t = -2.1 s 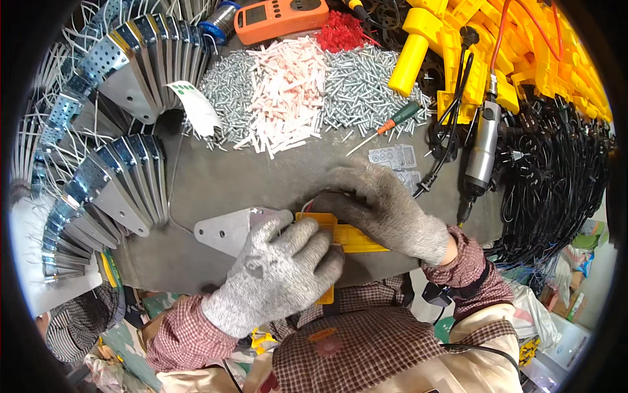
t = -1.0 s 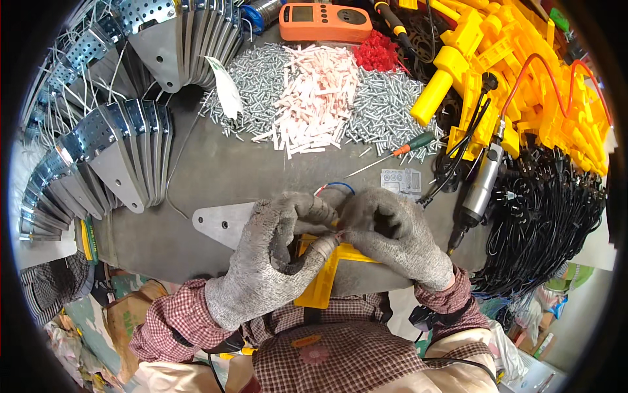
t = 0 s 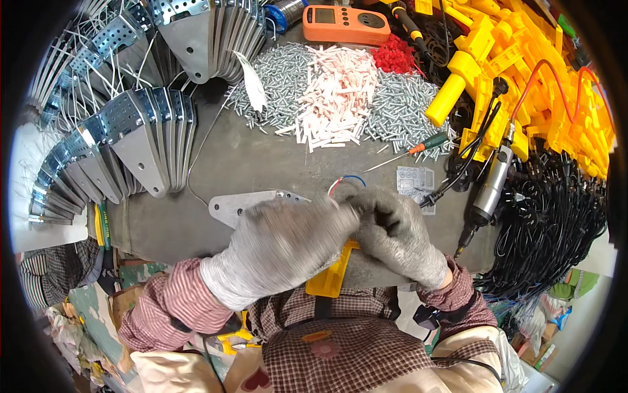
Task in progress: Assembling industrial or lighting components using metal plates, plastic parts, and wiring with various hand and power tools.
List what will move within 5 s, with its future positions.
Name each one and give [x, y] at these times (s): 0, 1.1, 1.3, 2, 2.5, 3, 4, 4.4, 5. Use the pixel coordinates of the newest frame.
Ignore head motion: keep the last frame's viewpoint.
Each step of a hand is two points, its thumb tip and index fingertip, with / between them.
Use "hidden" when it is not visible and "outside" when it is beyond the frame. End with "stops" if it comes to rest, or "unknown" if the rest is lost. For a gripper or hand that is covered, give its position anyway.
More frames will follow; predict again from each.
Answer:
black power cord: [465, 167] [460, 166] [457, 168] [415, 200] stops
black and yellow soldering iron: [413, 31] [413, 31] [413, 31] [408, 23] [425, 81] [399, 86] [417, 107] [410, 105] [406, 102]
thin solder wire: [198, 152] [198, 152] [198, 152] [211, 128] [272, 105] [286, 132] [284, 108] [285, 108] hidden
left hand: [331, 237]/[340, 214] [328, 217]/[337, 199] [317, 233]/[339, 214] [199, 196]/[206, 186] [303, 165]/[320, 154] [301, 170]/[321, 145] [307, 194]/[337, 168] [312, 198]/[340, 167] [268, 205]/[287, 174]
right hand: [352, 235]/[345, 206] [352, 224]/[352, 209] [342, 220]/[344, 205] [387, 24]/[397, 8] [438, 35]/[425, 47] [411, 44]/[396, 54] [428, 54]/[407, 60] [422, 54]/[405, 65] [417, 54]/[400, 71]

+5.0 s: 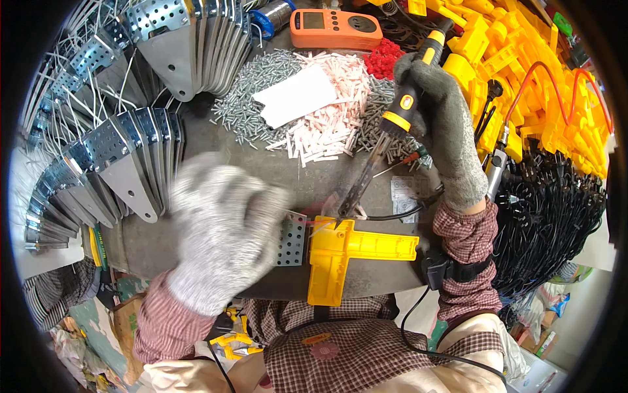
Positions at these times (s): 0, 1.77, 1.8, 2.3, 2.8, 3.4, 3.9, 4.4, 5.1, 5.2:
yellow T-shaped housing base: [339, 248] [339, 248] [339, 248] [339, 248] [339, 248] [325, 217] [335, 217] [323, 213] [321, 267] [320, 278]
triangular metal heating plate: [289, 241] [289, 241] [289, 241] [289, 241] [289, 241] [219, 218] [230, 218] [227, 218] [220, 209] [220, 209]
black power cord: [412, 210] [472, 164] [470, 165] [469, 168] [466, 175] [482, 138] stops
black and yellow soldering iron: [400, 114] [403, 33] stops
green and orange screwdriver: [412, 157] [412, 157] [412, 157] [412, 157] [412, 157] [399, 152] [415, 231] [376, 210] [390, 130] [391, 121]
left hand: [263, 225]/[280, 194] [319, 239]/[330, 226] [316, 239]/[327, 224] [319, 238]/[339, 220] [323, 255]/[335, 249] [303, 255]/[304, 233] [333, 263]/[323, 231] [333, 259]/[321, 230] [396, 186]/[398, 135] [412, 168]/[417, 106]
right hand: [411, 62]/[394, 79] [375, 234]/[367, 217] [372, 233]/[365, 222] [371, 213]/[369, 214] [356, 195]/[364, 194] [422, 152]/[417, 142] [384, 240]/[397, 217] [326, 217]/[358, 204] [328, 234]/[314, 187] [313, 211]/[313, 162]

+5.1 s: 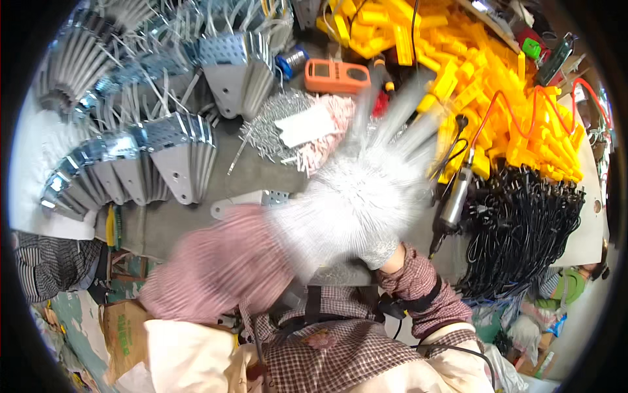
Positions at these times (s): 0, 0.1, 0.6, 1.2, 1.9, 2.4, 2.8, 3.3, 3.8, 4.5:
yellow T-shaped housing base: [320, 239] [320, 244] [320, 244] [329, 212] [318, 211] [322, 216] [322, 216] [321, 214] [326, 216] [330, 234]
triangular metal heating plate: [245, 203] [245, 203] [245, 203] [239, 210] [254, 217] [252, 219] [255, 220] [254, 219] [261, 221] [251, 218]
black power cord: [449, 157] [449, 157] [449, 157] [433, 198] stops
green and orange screwdriver: [371, 154] [373, 148] [378, 124] stops
yellow T-shaped housing cover: hidden hidden hidden hidden hidden hidden [465, 79] [478, 121] [372, 232] [337, 223]
left hand: [374, 189]/[375, 155] [383, 174]/[386, 135] [349, 200]/[346, 170] [306, 243]/[315, 222] [321, 273]/[319, 241] [324, 284]/[312, 237] [329, 280]/[316, 240] [335, 276]/[319, 239] [337, 279]/[331, 245] [333, 245]/[326, 202]
right hand: [325, 226]/[316, 193] [315, 211]/[317, 176] [397, 198]/[400, 186] [389, 230]/[381, 213] [337, 229]/[322, 211] [429, 108]/[425, 97] [450, 92]/[460, 82] [494, 96]/[488, 94] [368, 216]/[373, 196] [351, 202]/[356, 200]

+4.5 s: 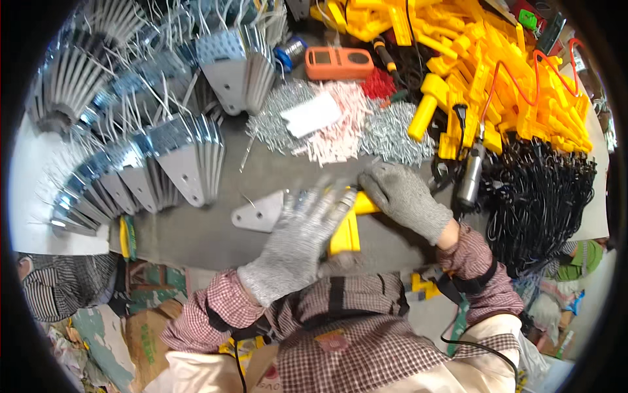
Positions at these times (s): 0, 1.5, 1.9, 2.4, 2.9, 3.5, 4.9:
triangular metal heating plate: [262, 213] [272, 213] [287, 214] [287, 214] [287, 214] hidden [281, 217]
yellow T-shaped housing cover: [351, 208] [341, 207] [338, 207] [338, 207] [338, 207] [337, 232] [337, 207]
left hand: [349, 232]/[337, 188] [323, 277]/[332, 261] [270, 140]/[263, 123] [270, 145]/[267, 125] [307, 155]/[307, 147] [379, 202]/[385, 188] [290, 166]/[302, 150]
right hand: [363, 185]/[368, 183] [356, 271]/[357, 258] [285, 117]/[279, 112] [277, 115]/[278, 108] [369, 199]/[371, 186] [390, 218]/[393, 204] [388, 213]/[395, 201]

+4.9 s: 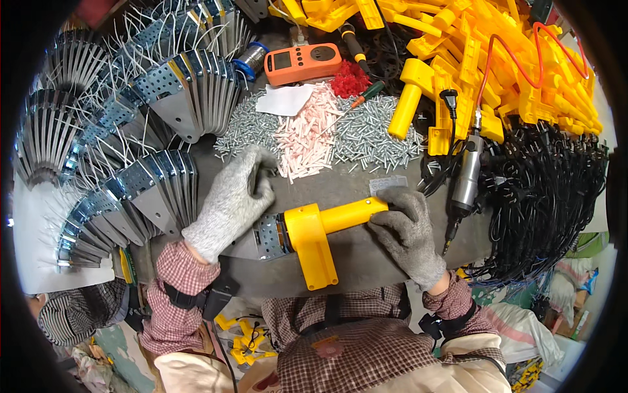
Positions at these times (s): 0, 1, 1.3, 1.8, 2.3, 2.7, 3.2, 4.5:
triangular metal heating plate: [260, 239] [246, 232] [249, 230] [249, 235] [251, 237] [249, 237] [269, 215] [225, 242]
black power cord: [439, 172] [439, 172] [439, 172] [439, 172] [439, 172] [439, 172] [439, 172] [428, 98]
yellow T-shaped housing cover: [315, 226] [366, 214] [375, 211] [376, 212] [379, 210] [375, 216] [374, 209] [320, 228]
silver pneumatic screwdriver: [467, 175] [506, 179] [492, 199] [461, 225] [465, 192] [437, 188] [302, 385] [445, 170]
left hand: [264, 185]/[274, 166] [368, 232]/[368, 192] [376, 224]/[374, 193] [368, 230]/[372, 193] [370, 232]/[368, 197] [369, 232]/[362, 199] [365, 214]/[358, 204] [307, 236]/[304, 203]
right hand: [376, 225]/[381, 214] [508, 207]/[502, 167] [528, 224]/[522, 134] [468, 253]/[446, 179] [506, 225]/[484, 134] [482, 257]/[465, 171] [326, 391]/[267, 358] [484, 157]/[447, 104]

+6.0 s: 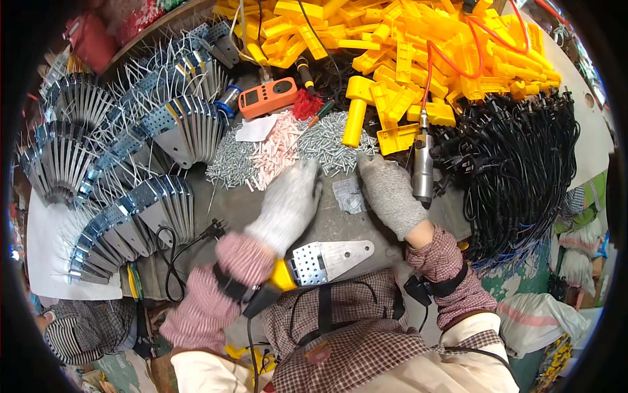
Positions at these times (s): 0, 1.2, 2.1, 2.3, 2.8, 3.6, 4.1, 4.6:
triangular metal heating plate: [331, 260] [314, 259] [312, 252] [314, 251] [329, 239] [316, 225] stops
black power cord: [177, 257] [177, 257] [177, 257] [177, 257] [181, 274] stops
yellow T-shaped housing cover: [281, 276] [271, 275] [273, 282] [279, 276] [289, 275] [285, 253] [287, 259] [289, 261]
silver pneumatic screwdriver: [423, 169] [423, 169] [423, 169] [423, 169] [423, 169] [393, 175] [372, 201] [370, 203]
left hand: [318, 184]/[313, 175] [295, 253]/[295, 251] [295, 256]/[296, 249] [298, 272]/[296, 245] [302, 287]/[293, 253] [302, 254]/[286, 230] [303, 259]/[288, 232] [308, 261]/[289, 233]
right hand: [367, 178]/[370, 169] [320, 274]/[311, 263] [318, 272]/[315, 262] [319, 271]/[316, 259] [309, 283]/[297, 264] [407, 167]/[396, 144] [385, 177]/[381, 164] [384, 177]/[376, 172]

